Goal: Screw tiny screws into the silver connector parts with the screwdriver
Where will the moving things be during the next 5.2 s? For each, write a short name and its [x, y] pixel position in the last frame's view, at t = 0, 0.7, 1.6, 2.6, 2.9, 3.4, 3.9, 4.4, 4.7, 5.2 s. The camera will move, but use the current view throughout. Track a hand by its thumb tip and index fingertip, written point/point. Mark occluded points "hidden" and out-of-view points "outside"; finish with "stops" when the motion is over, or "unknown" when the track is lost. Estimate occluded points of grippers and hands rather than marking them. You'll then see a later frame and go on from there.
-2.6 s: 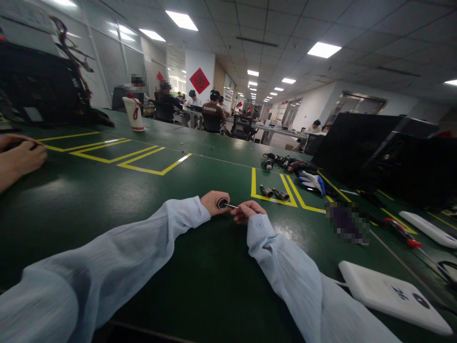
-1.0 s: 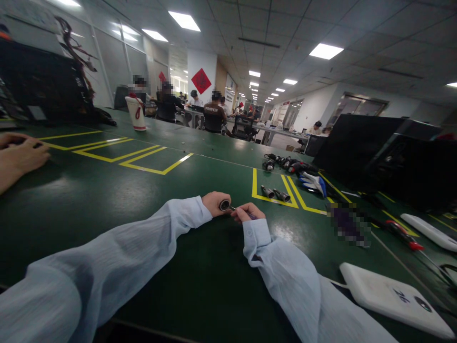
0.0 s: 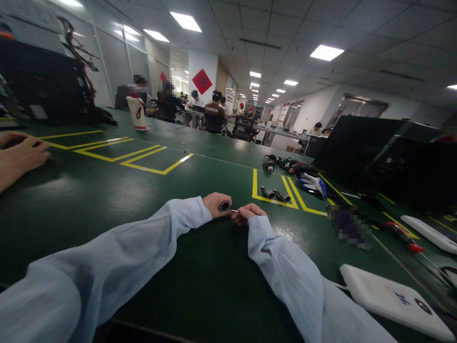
silver cylindrical connector: [224, 207] [223, 201] [223, 202] [223, 203] [223, 217] [222, 227] [221, 239] [221, 211] [228, 218] [231, 221]
purple-handled screwdriver: [240, 212] [239, 208] [239, 209] [248, 211] [256, 214] [260, 218] [258, 217] [242, 255] [241, 259] [267, 226]
left hand: [232, 214]/[227, 210] [232, 208]/[227, 205] [232, 208]/[227, 206] [233, 212]/[228, 209] [233, 220]/[228, 223] [237, 275]/[231, 265] [236, 246]/[226, 242] [222, 220]/[228, 212] [230, 230]/[235, 213] [235, 236]/[238, 214]
right hand: [238, 208]/[240, 212] [240, 205]/[241, 209] [239, 205]/[240, 209] [250, 201]/[250, 213] [260, 202]/[262, 215] [264, 209]/[266, 219] [249, 210]/[246, 214] [235, 282]/[238, 271] [234, 279]/[235, 274] [253, 240]/[261, 237]

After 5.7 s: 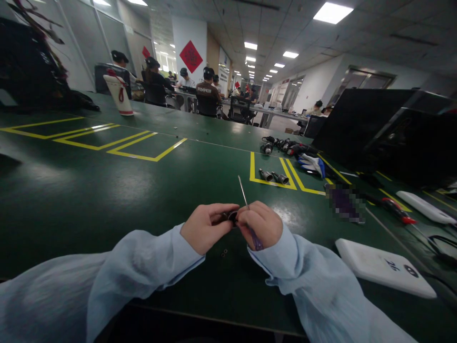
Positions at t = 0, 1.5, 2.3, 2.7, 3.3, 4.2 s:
purple-handled screwdriver: [250, 217] [266, 221] [261, 226] [261, 228] [260, 231] [266, 222]
left hand: [235, 227]/[242, 207] [236, 211]/[237, 203] [238, 213]/[238, 201] [239, 210]/[238, 203] stops
right hand: [241, 221]/[239, 228] [255, 211]/[248, 220] [251, 218]/[246, 225] [252, 220]/[247, 229] [250, 223]/[246, 231] [256, 212]/[249, 221]

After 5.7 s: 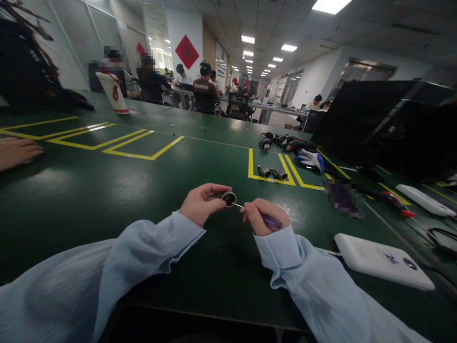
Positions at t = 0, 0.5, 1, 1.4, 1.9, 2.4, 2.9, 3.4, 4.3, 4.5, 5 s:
silver cylindrical connector: [228, 199] [224, 200] [219, 196] [205, 182] [218, 187] [226, 197] [224, 197] [218, 188] [211, 178] stops
purple-handled screwdriver: [258, 214] [252, 224] [258, 222] [250, 230] [257, 205] [255, 207] [252, 210] [252, 208] [232, 182] [229, 187] [227, 187]
left hand: [231, 204]/[229, 190] [229, 200]/[225, 193] [225, 194]/[221, 189] [209, 179]/[206, 175] [217, 189]/[217, 181] [231, 198]/[229, 188] [228, 196]/[228, 189] [220, 185]/[221, 180] [220, 184]/[215, 175] [221, 187]/[216, 184] [219, 185]/[213, 184]
right hand: [247, 206]/[240, 216] [238, 217]/[234, 225] [241, 210]/[242, 232] [229, 225]/[235, 246] [252, 193]/[247, 205] [244, 200]/[239, 206] [240, 206]/[234, 210] [243, 205]/[237, 208] [232, 176]/[228, 182] [226, 182]/[222, 191] [228, 180]/[225, 185]

